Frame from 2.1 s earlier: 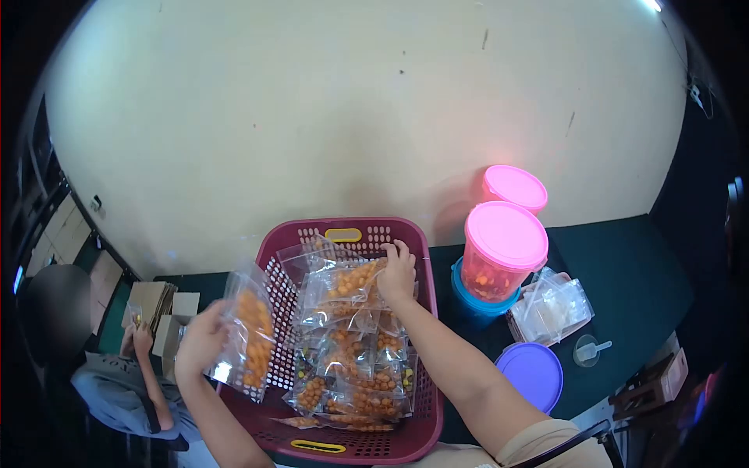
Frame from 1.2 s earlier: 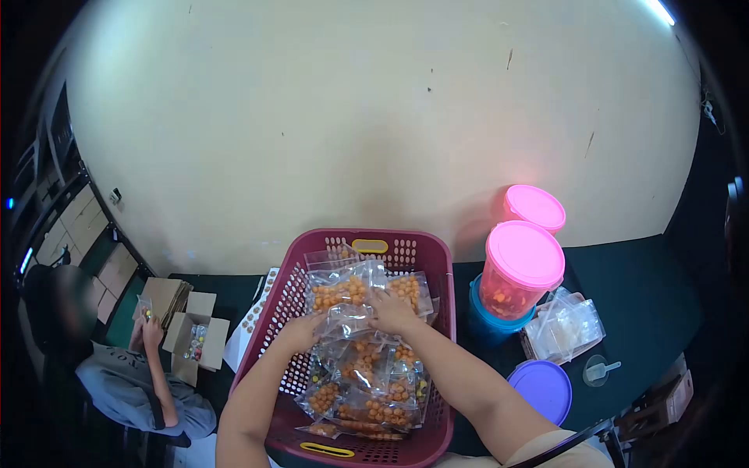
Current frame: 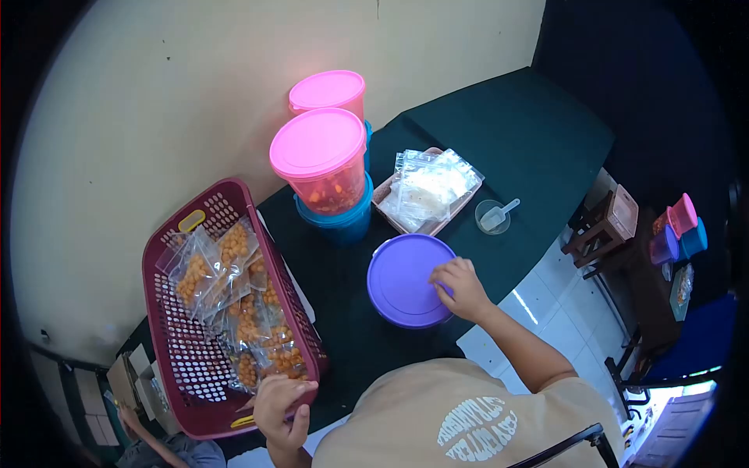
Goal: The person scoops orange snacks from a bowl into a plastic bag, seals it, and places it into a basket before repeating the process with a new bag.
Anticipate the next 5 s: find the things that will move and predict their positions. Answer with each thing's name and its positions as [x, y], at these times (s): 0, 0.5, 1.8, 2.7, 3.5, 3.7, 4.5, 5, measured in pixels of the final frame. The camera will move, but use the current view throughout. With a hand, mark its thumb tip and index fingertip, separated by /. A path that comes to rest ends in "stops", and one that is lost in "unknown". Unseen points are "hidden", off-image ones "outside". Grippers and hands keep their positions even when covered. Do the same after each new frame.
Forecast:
clear zip bag: hidden hidden [426, 203] [436, 249] [450, 263] [444, 261] [432, 271] [438, 273]
left hand: [309, 405]/[301, 388] [416, 351]/[408, 336] [443, 309]/[432, 293] [433, 287]/[418, 274] [471, 289]/[462, 287] [474, 288]/[465, 286] [478, 288]/[472, 290] [461, 295]/[460, 301]
right hand: [439, 290]/[433, 284] [446, 225]/[441, 210] [435, 223]/[439, 219] [474, 306]/[464, 299] [477, 279]/[475, 283] [478, 280]/[474, 287] [479, 301]/[478, 297] [476, 283]/[485, 278]

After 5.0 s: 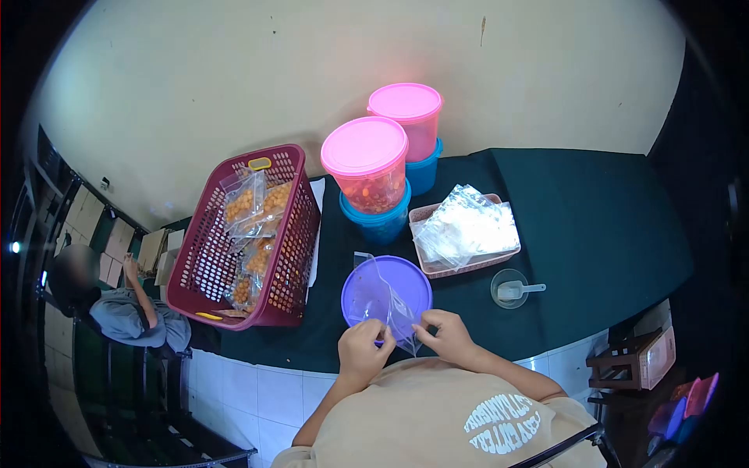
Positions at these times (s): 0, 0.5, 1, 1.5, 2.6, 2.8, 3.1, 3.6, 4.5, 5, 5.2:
clear zip bag: [384, 302] [374, 308] [360, 310] [346, 326] [375, 321] [370, 320] [366, 320] [374, 328] [362, 328] [350, 331] [349, 328]
left hand: [389, 332]/[384, 335] [366, 330]/[359, 340] [391, 344]/[377, 333] [395, 374]/[411, 308] [395, 361]/[403, 304] [397, 362]/[408, 310] [401, 361]/[415, 318] [405, 366]/[415, 305] [399, 353]/[408, 313] [406, 352]/[417, 311] [406, 353]/[419, 310]
right hand: [413, 332]/[427, 334] [427, 319]/[431, 309] [412, 319]/[411, 316] [403, 323]/[404, 319] [398, 324]/[407, 312] [398, 325]/[407, 311] [400, 326]/[405, 310] [389, 338]/[405, 303] [408, 342]/[403, 335] [407, 346]/[400, 342] [410, 342]/[397, 340]

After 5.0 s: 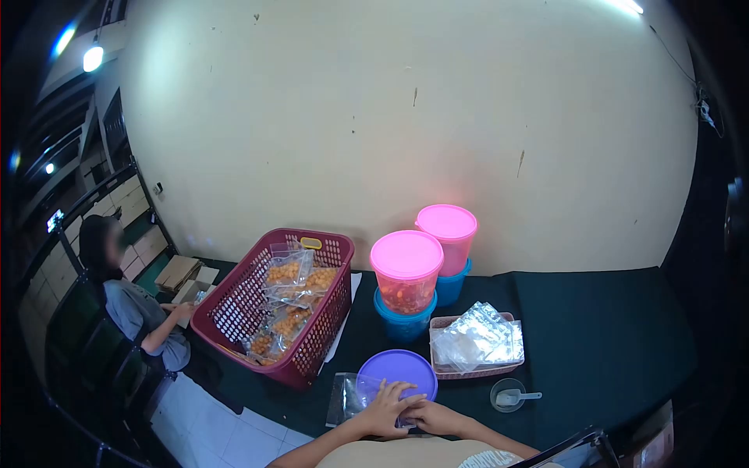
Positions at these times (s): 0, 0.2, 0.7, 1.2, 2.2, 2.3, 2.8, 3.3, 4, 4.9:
clear zip bag: [362, 401] [362, 399] [362, 389] [365, 384] [338, 388] [331, 387] [322, 389] [328, 391] [338, 399] [358, 397]
round purple lid: [397, 383] [397, 383] [397, 383] [397, 383] [396, 383] [399, 373] [402, 256] [410, 248] stops
small translucent plastic scoop: [514, 398] [514, 398] [514, 398] [514, 398] [514, 398] [514, 398] [514, 398] [514, 398] [515, 397] [403, 386]
left hand: [406, 429]/[424, 396] [406, 430]/[427, 395] [407, 431]/[428, 394] [396, 431]/[426, 388] [355, 407]/[336, 365] [344, 410]/[326, 366] [335, 413]/[318, 368] [336, 412]/[327, 369] [331, 386]/[347, 364] [358, 400]/[370, 366]
right hand: [409, 424]/[403, 420] [412, 422]/[400, 418] [409, 422]/[399, 416] [412, 425]/[400, 421] [420, 413]/[417, 408] [425, 401]/[425, 392] [410, 281]/[412, 275] [501, 377]/[516, 362] [519, 398]/[528, 386] [420, 390]/[418, 387]

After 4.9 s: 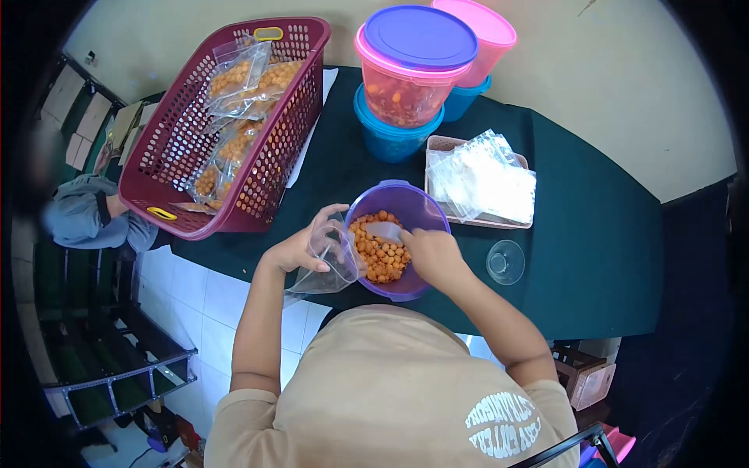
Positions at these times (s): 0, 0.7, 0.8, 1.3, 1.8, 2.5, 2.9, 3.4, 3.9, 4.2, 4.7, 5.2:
clear zip bag: [326, 262] [353, 262] [354, 261] [331, 267] [306, 270] [317, 271] [320, 273] [302, 265] [290, 273] [292, 272] stops
small translucent plastic scoop: [387, 233] [398, 263] [394, 264] [385, 248] [404, 249] [388, 255] [381, 253] [396, 212] [381, 232] [377, 247] [368, 252] [380, 245]
purple snack bucket: [397, 241] [413, 253] [414, 251] [397, 242] [381, 242] stops
left hand: [326, 273]/[345, 206] [355, 283]/[377, 208] [354, 284]/[375, 209] [327, 286]/[345, 209] [303, 289]/[310, 215] [360, 303]/[348, 233] [366, 300]/[352, 234] [331, 287]/[291, 221] [323, 293]/[288, 242] unknown
right hand: [412, 246]/[409, 241] [409, 266]/[416, 267] [405, 263]/[411, 266] [408, 245]/[408, 253] [432, 244]/[432, 258] [419, 250]/[425, 252] [413, 243]/[426, 239] [439, 237]/[439, 222] [388, 230]/[388, 224] [381, 241]/[380, 236] [394, 232]/[390, 229] [413, 231]/[415, 224]

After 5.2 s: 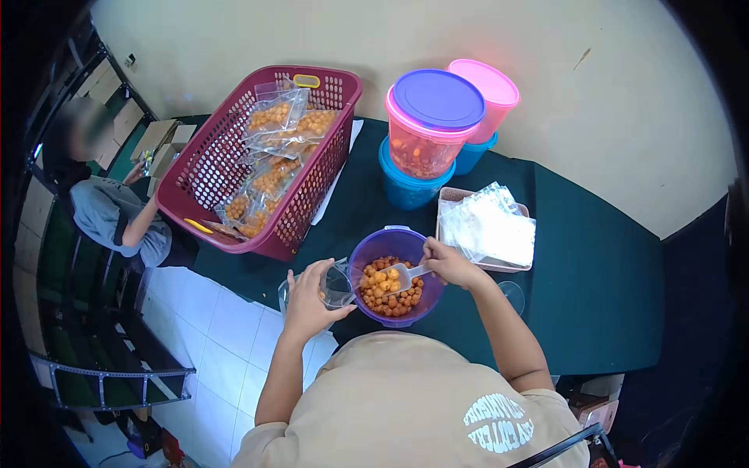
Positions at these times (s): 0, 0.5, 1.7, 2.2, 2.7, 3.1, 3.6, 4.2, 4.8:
clear zip bag: [324, 290] [332, 295] [350, 284] [312, 281] [320, 290] [324, 292] [356, 295] [326, 301] [311, 292]
small translucent plastic scoop: [396, 278] [391, 278] [360, 221] [430, 210] [391, 300] [395, 287] [397, 257] [532, 243] [510, 302]
left hand: [351, 309]/[330, 262] [376, 314]/[359, 263] [323, 270]/[372, 206] [308, 282]/[300, 217] [330, 295]/[314, 247] [340, 298]/[321, 252] [374, 310]/[357, 262] [262, 286]/[285, 226] [305, 278]/[288, 244]
right hand: [425, 267]/[427, 260] [422, 260]/[434, 255] [396, 192]/[366, 184] [476, 194]/[454, 176] [408, 290]/[396, 279] [419, 261]/[425, 250] [435, 225]/[442, 213] [582, 256]/[585, 251] [530, 300]/[538, 296]

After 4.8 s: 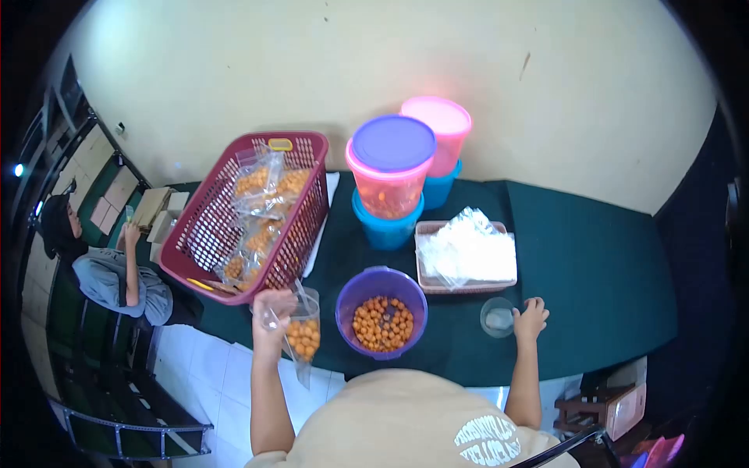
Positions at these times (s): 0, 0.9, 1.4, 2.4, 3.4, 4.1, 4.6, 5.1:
clear zip bag: [298, 331] [255, 340] [288, 310] [285, 308] hidden [270, 305] [274, 298] [271, 305]
round purple lid: [393, 143] [402, 219] [365, 307] [384, 309] [376, 310] [319, 310] stops
left hand: [291, 319]/[275, 292] [269, 359]/[249, 319] [287, 297]/[289, 284] [281, 302]/[283, 287] unknown
right hand: [520, 311]/[527, 305] [408, 279]/[407, 274] [365, 356]/[365, 348] [359, 348]/[364, 342] [353, 348]/[355, 337] [297, 299]/[306, 292] [306, 299]/[306, 292] [300, 307]/[299, 299]

